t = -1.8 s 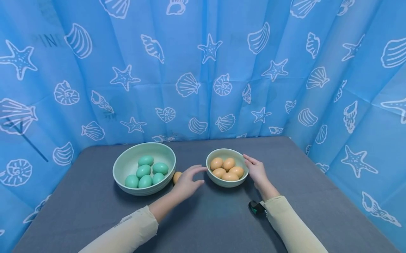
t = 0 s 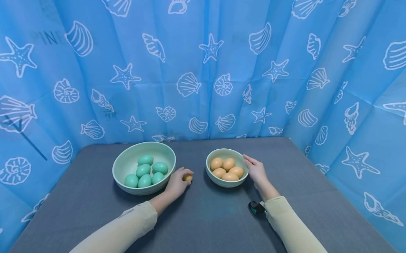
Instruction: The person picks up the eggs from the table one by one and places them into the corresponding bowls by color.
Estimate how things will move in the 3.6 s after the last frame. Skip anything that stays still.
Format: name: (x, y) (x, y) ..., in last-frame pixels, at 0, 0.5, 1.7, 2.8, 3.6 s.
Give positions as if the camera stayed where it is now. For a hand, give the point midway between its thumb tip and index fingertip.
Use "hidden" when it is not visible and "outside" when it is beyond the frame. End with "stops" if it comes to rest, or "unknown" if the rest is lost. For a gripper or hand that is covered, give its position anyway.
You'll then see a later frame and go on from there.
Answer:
brown egg: (188, 178) (189, 178) (192, 175) (209, 169) (221, 173)
left hand: (196, 178) (197, 179) (200, 177) (218, 172) (230, 175)

